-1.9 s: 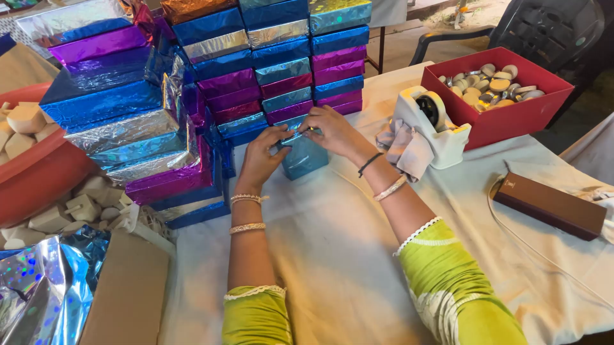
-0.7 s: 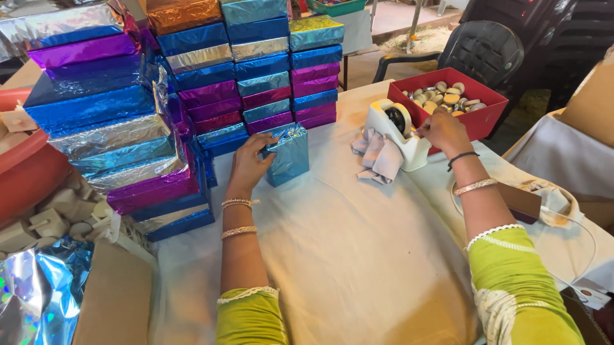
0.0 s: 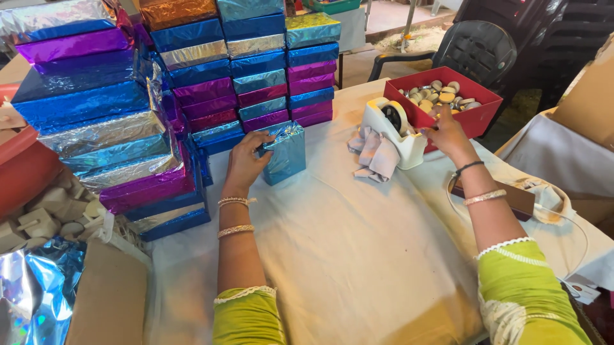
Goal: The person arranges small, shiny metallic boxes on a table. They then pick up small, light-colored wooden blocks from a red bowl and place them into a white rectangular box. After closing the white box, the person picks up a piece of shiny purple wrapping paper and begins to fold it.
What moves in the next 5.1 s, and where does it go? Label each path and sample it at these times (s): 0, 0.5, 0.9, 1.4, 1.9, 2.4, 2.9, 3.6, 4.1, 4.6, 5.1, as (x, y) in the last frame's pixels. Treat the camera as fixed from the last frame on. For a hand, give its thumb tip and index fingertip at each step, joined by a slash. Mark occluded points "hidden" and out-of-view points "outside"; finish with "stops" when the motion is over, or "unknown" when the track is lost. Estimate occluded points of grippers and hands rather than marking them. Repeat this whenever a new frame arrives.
light blue foil-wrapped box: (284, 152) (284, 153) (285, 152) (284, 157) (285, 158) (284, 158) (278, 156) (285, 144) (289, 155) (292, 164) (295, 168)
left hand: (274, 154)/(274, 135) (274, 155)/(274, 136) (275, 153)/(275, 136) (275, 155)/(275, 138) (275, 155)/(272, 137) (274, 155)/(271, 136) (269, 152)/(257, 137) (276, 158)/(256, 144) (277, 157)/(265, 155) (282, 165)/(262, 169) (280, 169)/(285, 160)
right hand: (422, 128)/(429, 119) (423, 137)/(426, 138) (402, 141)/(406, 142) (280, 130)/(284, 127) (282, 136)/(285, 133) (279, 139)/(286, 127) (294, 134)/(295, 125) (294, 148)/(299, 124) (298, 149)/(299, 135) (301, 152)/(310, 149) (302, 156)/(301, 156)

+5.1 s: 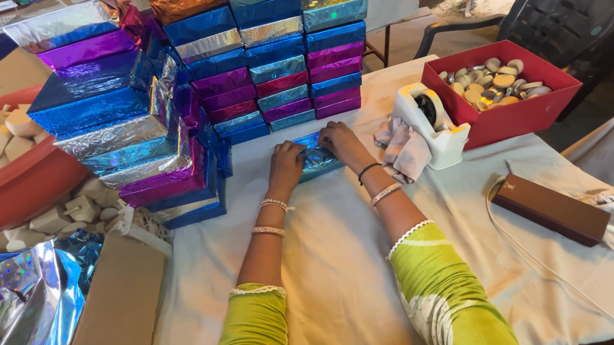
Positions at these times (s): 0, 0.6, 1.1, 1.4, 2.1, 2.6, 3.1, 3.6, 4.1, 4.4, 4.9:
left hand: (299, 156)/(305, 147) (310, 148)/(309, 144) (315, 149)/(315, 145) (314, 149)/(311, 146) (312, 148)/(310, 143) (304, 146)/(305, 143) (307, 158)/(307, 148) (303, 154)/(304, 149) (299, 154)/(303, 149) (301, 153)/(309, 147) (305, 162)/(310, 159)

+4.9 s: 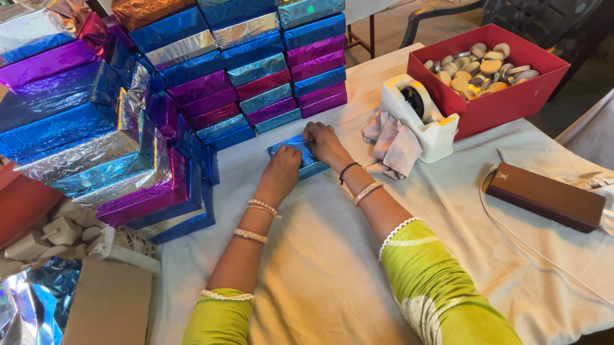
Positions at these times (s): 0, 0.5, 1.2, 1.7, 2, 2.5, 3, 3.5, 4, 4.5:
left hand: (293, 165)/(299, 161) (296, 164)/(302, 154) (296, 160)/(295, 144) (297, 154)/(295, 149) (299, 157)/(298, 154) (298, 153)/(298, 150) (297, 153)/(297, 150) (300, 153)/(301, 148) (306, 161)/(309, 159) (304, 158)/(306, 153)
right hand: (311, 142)/(307, 136) (320, 127)/(316, 123) (313, 146)/(308, 145) (313, 149)/(310, 145) (311, 149)/(310, 146) (310, 144)/(309, 144) (309, 147)/(308, 146) (311, 145)/(310, 145) (316, 149)/(313, 136) (320, 143)/(318, 131)

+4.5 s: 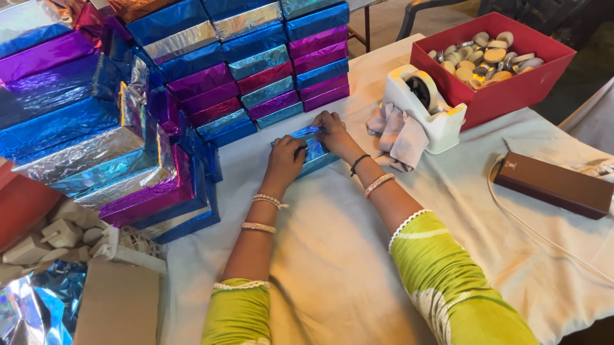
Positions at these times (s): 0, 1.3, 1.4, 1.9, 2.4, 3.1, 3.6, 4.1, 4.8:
light blue foil-wrapped box: (309, 151) (306, 130) (306, 129) (304, 135) (303, 129) (305, 110) outside outside outside
left hand: (302, 152)/(305, 146) (268, 128)/(278, 136) (269, 128)/(278, 138) (269, 126)/(277, 146) (258, 126)/(278, 142) (289, 130)/(296, 108) outside outside (311, 2)/outside
right hand: (318, 136)/(315, 124) (334, 106)/(326, 117) (334, 107)/(325, 119) (325, 108)/(329, 133) (327, 108)/(323, 118) (356, 95)/(326, 119) (344, 105)/(321, 123) stops

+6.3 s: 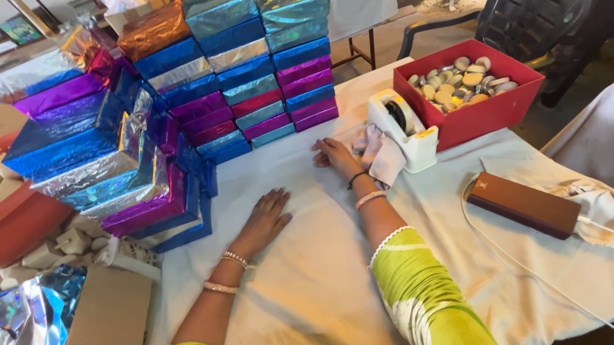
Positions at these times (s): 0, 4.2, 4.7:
right hand: (319, 140)/(315, 149) (295, 200)/(301, 194) (290, 202)/(297, 196)

